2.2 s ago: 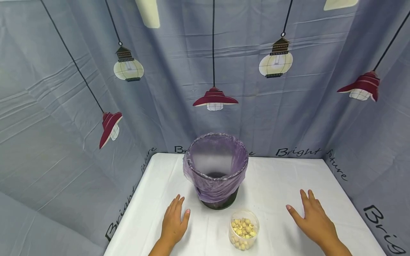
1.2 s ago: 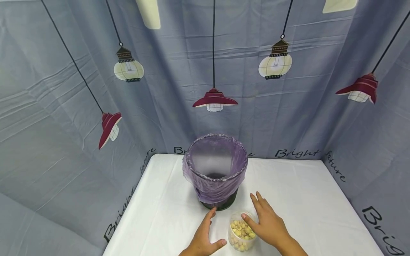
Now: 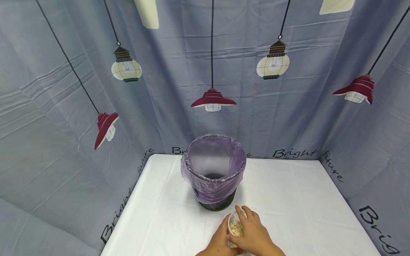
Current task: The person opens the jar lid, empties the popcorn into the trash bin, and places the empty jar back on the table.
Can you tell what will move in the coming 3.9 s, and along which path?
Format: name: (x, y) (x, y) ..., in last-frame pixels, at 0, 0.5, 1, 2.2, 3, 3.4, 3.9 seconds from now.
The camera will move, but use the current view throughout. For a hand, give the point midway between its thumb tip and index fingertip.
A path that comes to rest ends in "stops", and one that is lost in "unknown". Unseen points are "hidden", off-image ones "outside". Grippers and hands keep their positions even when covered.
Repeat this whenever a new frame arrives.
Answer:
right hand: (236, 221) (237, 222) (236, 226) (249, 213) (243, 224) (250, 207) (242, 220)

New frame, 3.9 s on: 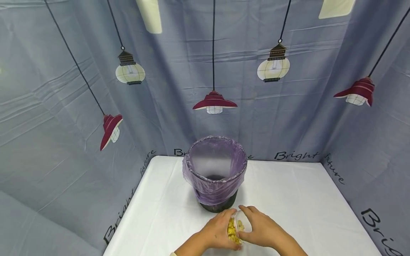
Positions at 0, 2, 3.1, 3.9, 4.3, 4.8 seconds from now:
clear plastic jar: (234, 230) (237, 235) (225, 232) (175, 203) (165, 178) (182, 152)
clear plastic jar lid: (242, 225) (297, 232) hidden hidden hidden hidden
yellow popcorn: (233, 231) (231, 239) (220, 237) (174, 209) (164, 184) (178, 158)
left hand: (244, 229) (240, 235) (228, 232) (180, 200) (169, 176) (185, 154)
right hand: (243, 220) (295, 221) (243, 156) stops

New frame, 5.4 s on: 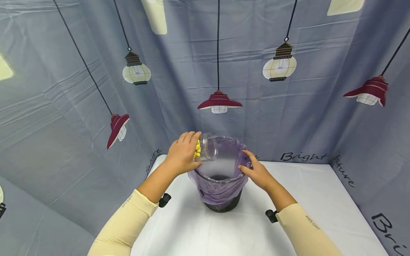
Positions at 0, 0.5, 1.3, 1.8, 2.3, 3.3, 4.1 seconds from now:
clear plastic jar: (204, 147) (210, 153) (212, 145) (207, 144) (184, 142) (178, 203) hidden
yellow popcorn: (197, 149) (214, 159) (218, 168) (221, 201) stops
left hand: (206, 149) (214, 153) (216, 150) (211, 149) (188, 142) (182, 204) unknown

